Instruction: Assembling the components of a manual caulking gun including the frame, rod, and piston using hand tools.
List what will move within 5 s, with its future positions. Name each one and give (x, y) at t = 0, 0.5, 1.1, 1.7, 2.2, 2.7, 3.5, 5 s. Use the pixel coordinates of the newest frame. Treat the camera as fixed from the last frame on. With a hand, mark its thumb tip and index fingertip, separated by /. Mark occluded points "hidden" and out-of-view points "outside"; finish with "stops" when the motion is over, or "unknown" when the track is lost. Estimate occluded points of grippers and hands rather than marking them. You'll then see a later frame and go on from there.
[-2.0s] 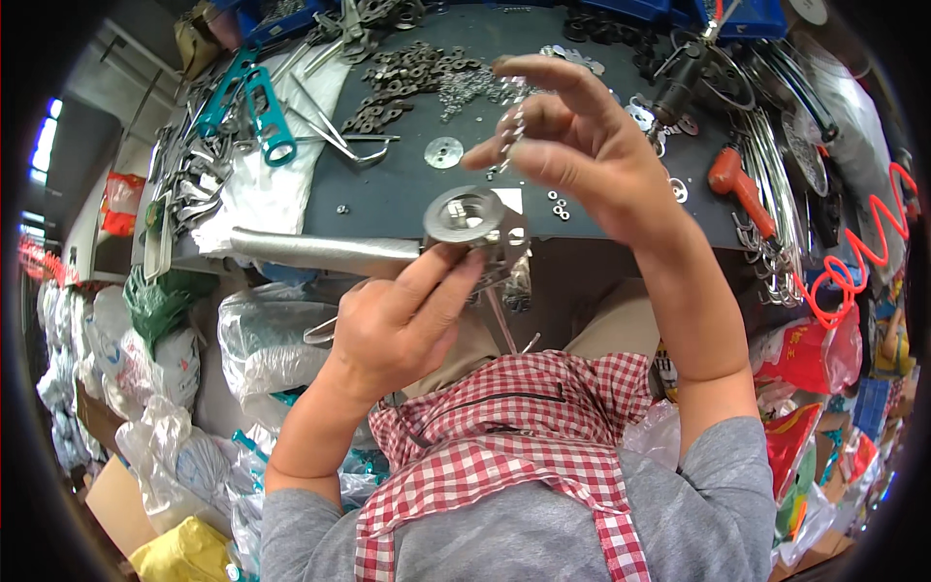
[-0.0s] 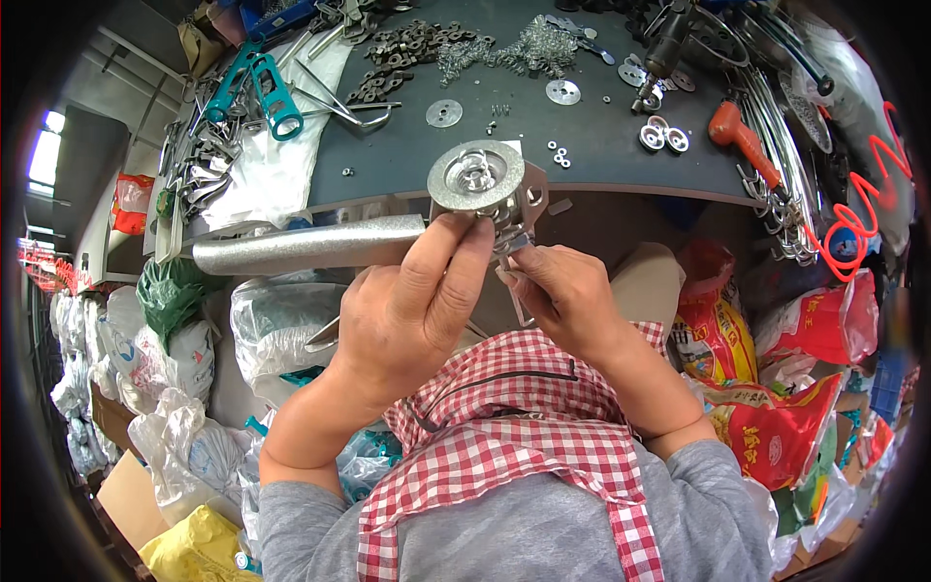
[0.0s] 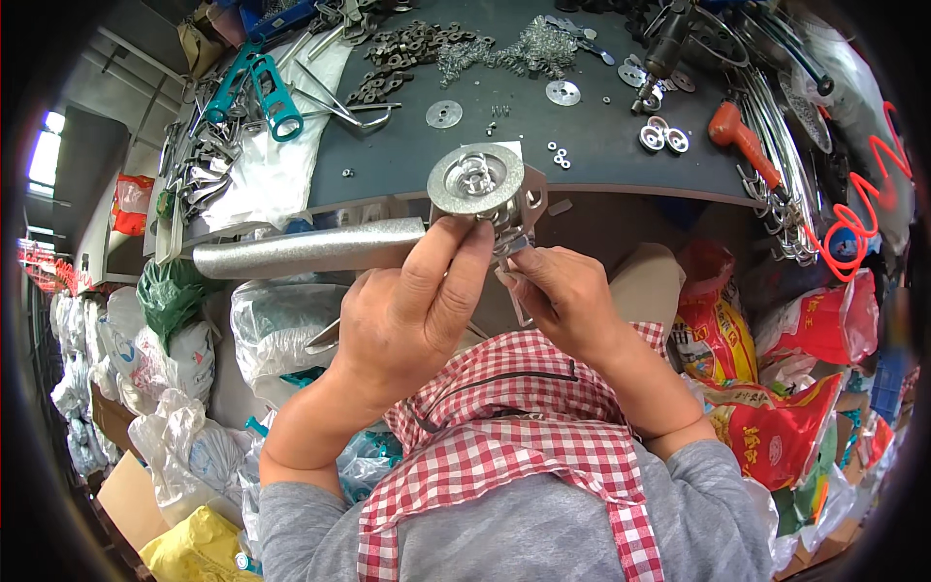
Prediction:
silver caulking gun handle assembly: (444, 221) (479, 238) (489, 246) stops
teal caulking gun frame: (272, 96) (272, 96) (272, 96) (272, 96) (277, 98) (328, 177) (316, 144) (374, 146)
black ring washer: hidden hidden hidden hidden hidden (558, 168) (489, 224) (489, 224)
left hand: (440, 281)/(477, 228) (511, 325)/(513, 282) (448, 329)/(452, 312) (256, 116)/(256, 114) (290, 106)/(274, 124) (346, 253)/(369, 183) (496, 222)/(465, 123) (494, 257)/(466, 194)
right hand: (514, 281)/(513, 259) (501, 264)/(500, 251) (571, 9)/(576, 0) (730, 66)/(735, 67) (752, 65)/(754, 63) (577, 165)/(566, 157) (494, 266)/(503, 191) (582, 108)/(568, 105)

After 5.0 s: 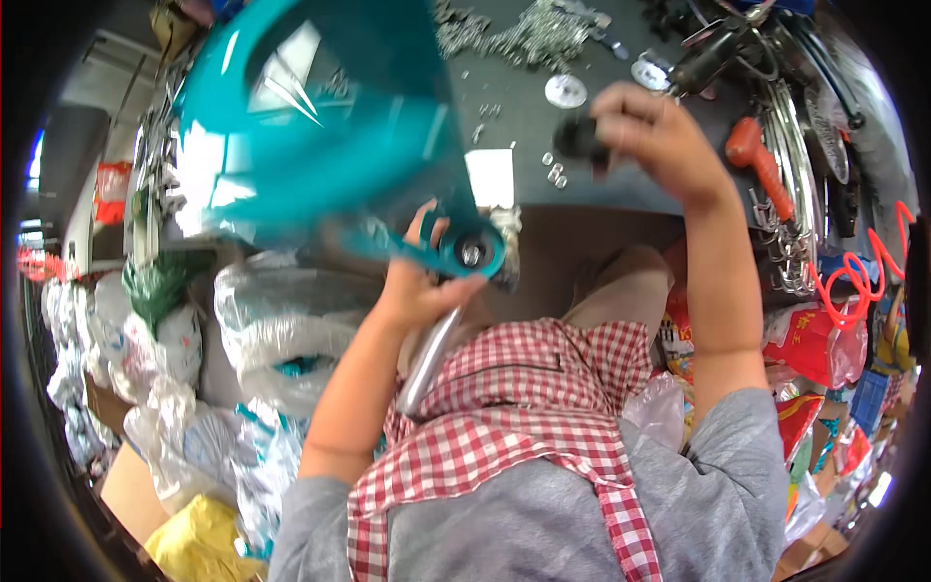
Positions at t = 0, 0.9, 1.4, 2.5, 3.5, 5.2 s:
teal caulking gun frame: (349, 153) (416, 124) (396, 118) (444, 127) (390, 125) (458, 116)
black perforated retaining disc: (579, 140) (473, 227) (463, 225) (486, 234) stops
orange pneumatic screwdriver: (756, 160) (756, 160) (756, 160) (838, 208) (589, 165) (467, 93)
left hand: (479, 280)/(451, 207) (476, 282)/(456, 208) (476, 273)/(460, 204) (481, 263)/(456, 215) (479, 265)/(461, 207) (542, 296)/(556, 48)
right hand: (594, 129)/(577, 119) (508, 294)/(490, 265) (506, 285)/(487, 261) (818, 234)/(820, 218) (617, 272)/(604, 190) (854, 367)/(852, 351)

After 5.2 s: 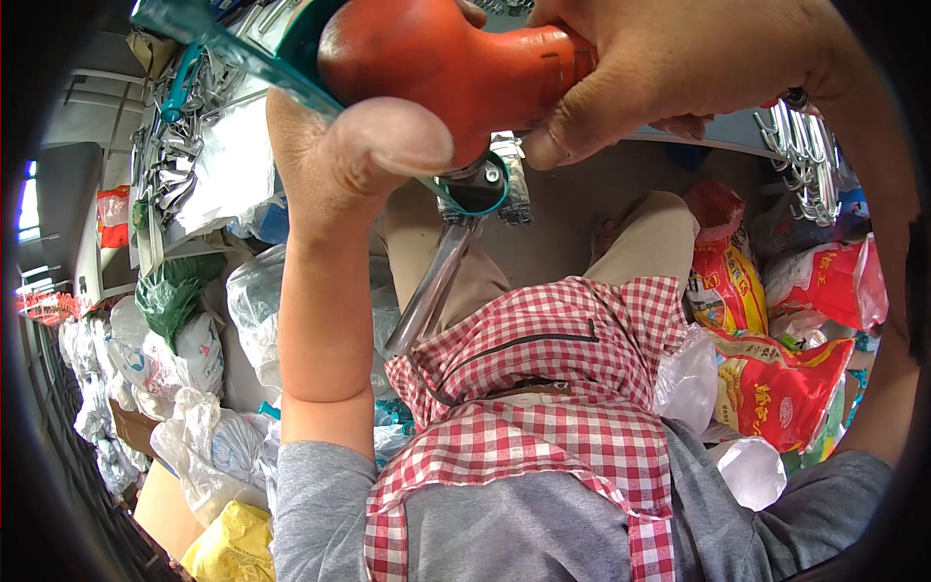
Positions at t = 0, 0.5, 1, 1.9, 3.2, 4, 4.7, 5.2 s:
silver caulking gun handle assembly: (444, 262) (444, 262) (444, 262) (411, 291) (291, 332) (436, 279) (422, 283) (429, 278)
teal caulking gun frame: (298, 73) (249, 115) (304, 95) (282, 146) (146, 319) (287, 157) (313, 118) (295, 136)
black perforated retaining disc: (474, 186) (474, 186) (474, 186) (441, 200) hidden (430, 207) (445, 199) (439, 204)
orange pneumatic screwdriver: (444, 70) (443, 70) (588, 41) (734, 64) stops
hooked steel push rod: hidden hidden hidden hidden (441, 312) (297, 164) (323, 137) (314, 147)
shiny metal piston disc: (656, 74) (656, 74) (656, 74) (656, 74) (656, 74) (654, 72) (663, 66) (674, 75)
left hand: (311, 166)/outside (317, 163)/(328, 21) (463, 157)/(385, 58) (391, 212)/(378, 113) (106, 348)/(106, 308) (374, 176)/(358, 120) (392, 162)/(380, 108) (386, 170)/(375, 110)
right hand: (893, 290)/(888, 271) (911, 308)/(910, 292) (732, 114)/(690, 53) (679, 106)/(692, 75) (563, 298)/(553, 304) (645, 88)/(653, 57) (674, 84)/(674, 59) (680, 88)/(679, 75)

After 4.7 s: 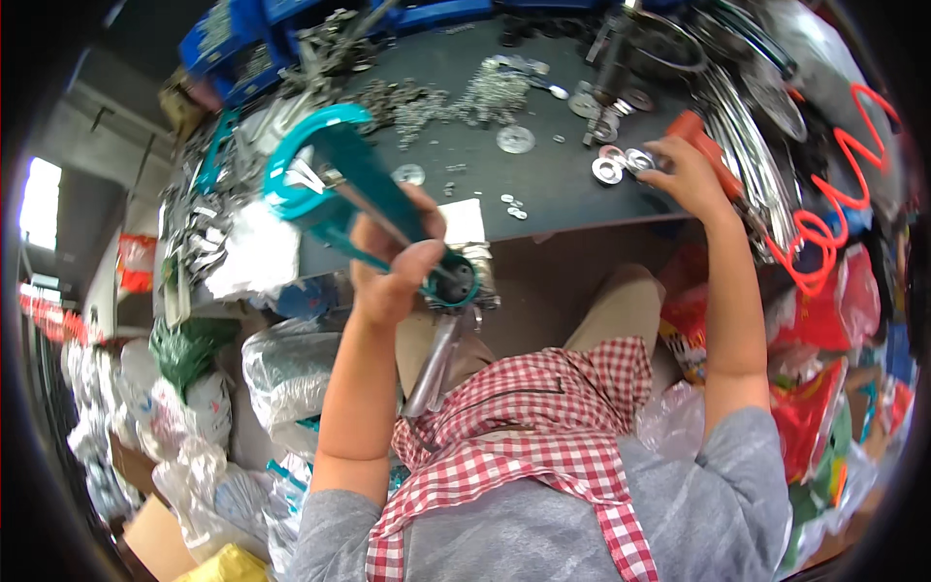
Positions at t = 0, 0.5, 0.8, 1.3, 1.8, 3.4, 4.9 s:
teal caulking gun frame: (371, 204) (363, 218) (358, 216) (358, 219) (383, 205) (408, 198) (394, 198)
hooked steel push rod: (378, 221) (376, 229) (374, 231) (372, 230) (406, 223) (417, 214) (411, 220)
shiny metal piston disc: (639, 160) (648, 167) (650, 170) (584, 157) (351, 152) (401, 145) (377, 161)
black pneumatic nut driver: (611, 70) (611, 70) (611, 70) (611, 70) (611, 70) (147, 17) (212, 17)
left hand: (434, 249)/(421, 203) (433, 255)/(421, 206) (432, 256)/(418, 205) (433, 257)/(417, 204) (454, 249)/(431, 189) (459, 244)/(444, 200) (445, 244)/(436, 194)
right hand: (648, 175)/(649, 151) (654, 177)/(652, 165) (643, 182)/(648, 156) (658, 168)/(663, 154) (434, 182)/(387, 158) unknown

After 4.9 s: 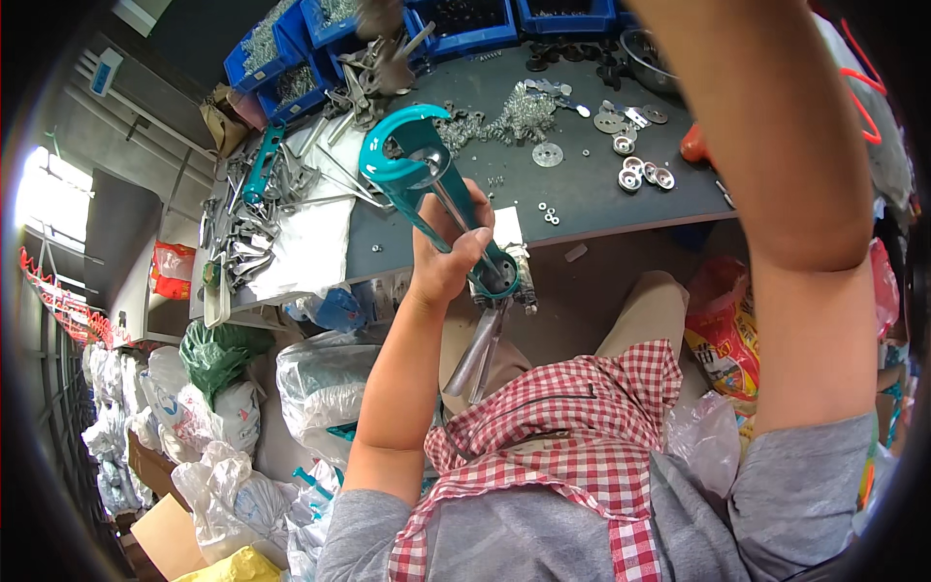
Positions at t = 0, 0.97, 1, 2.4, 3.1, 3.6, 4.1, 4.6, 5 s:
silver caulking gun handle assembly: (486, 332) (477, 310) (478, 311) (529, 127) (533, 117) (500, 128) (463, 218) (474, 197) (395, 313)
teal caulking gun frame: (441, 196) (423, 192) (424, 194) (546, 264) (511, 275) (506, 282) (460, 339) (487, 330) (499, 371)
hooked steel push rod: (455, 215) (444, 216) (444, 218) (551, 264) (516, 270) (511, 281) (463, 353) (493, 345) hidden
shiny metal piston disc: (426, 164) (409, 172) (411, 174) (563, 364) (485, 371) (504, 381) (473, 406) (512, 403) hidden
black pneumatic nut driver: (381, 22) (563, 96) (571, 90) hidden hidden hidden (595, 82) stops
clear plastic bag: hidden hidden hidden (304, 249) (304, 249) (307, 255) (289, 284) (340, 305) (321, 295)
left hand: (486, 235)/(477, 194) (481, 241)/(472, 194) (482, 241)/(472, 195) (316, 294)/(289, 278) (243, 272)/(228, 263) (277, 280)/(276, 281) (339, 310)/(342, 308) (308, 301)/(325, 289) (292, 259)/(306, 256)

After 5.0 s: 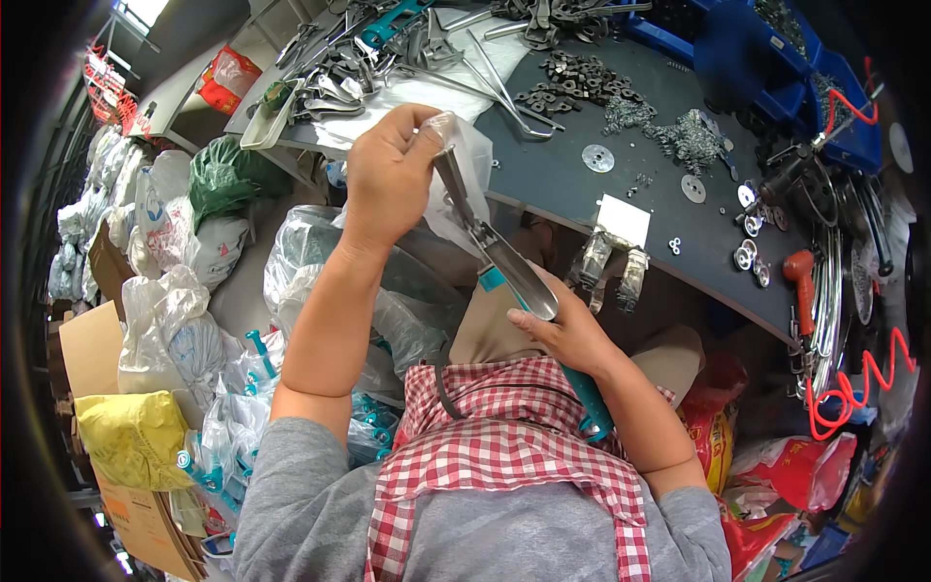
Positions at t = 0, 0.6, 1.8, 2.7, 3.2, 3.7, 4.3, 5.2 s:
silver caulking gun handle assembly: (487, 240) (479, 219) (565, 156) (416, 101) hidden hidden hidden hidden
teal caulking gun frame: (560, 356) (555, 334) (566, 319) (468, 264) (181, 519) hidden hidden hidden
clear plastic bag: (458, 182) (464, 149) (618, 189) (497, 164) (157, 492) hidden hidden hidden
silver caulking gun handle assembly: hidden hidden hidden hidden hidden (419, 38) (436, 26) (586, 194)
left hand: (440, 121)/(451, 127) (422, 84)/(453, 74) (560, 283)/(580, 247) (519, 343)/(497, 286) (183, 490)/(190, 492) (181, 430)/(175, 445) (452, 66)/(430, 45) (520, 218)/(547, 206)
right hand: (515, 314)/(527, 262) (512, 294)/(533, 245) (572, 244)/(545, 231) (468, 302)/(459, 246) (472, 330)/(453, 296) (539, 288)/(534, 250) (577, 265)/(578, 241) (585, 270)/(598, 229)

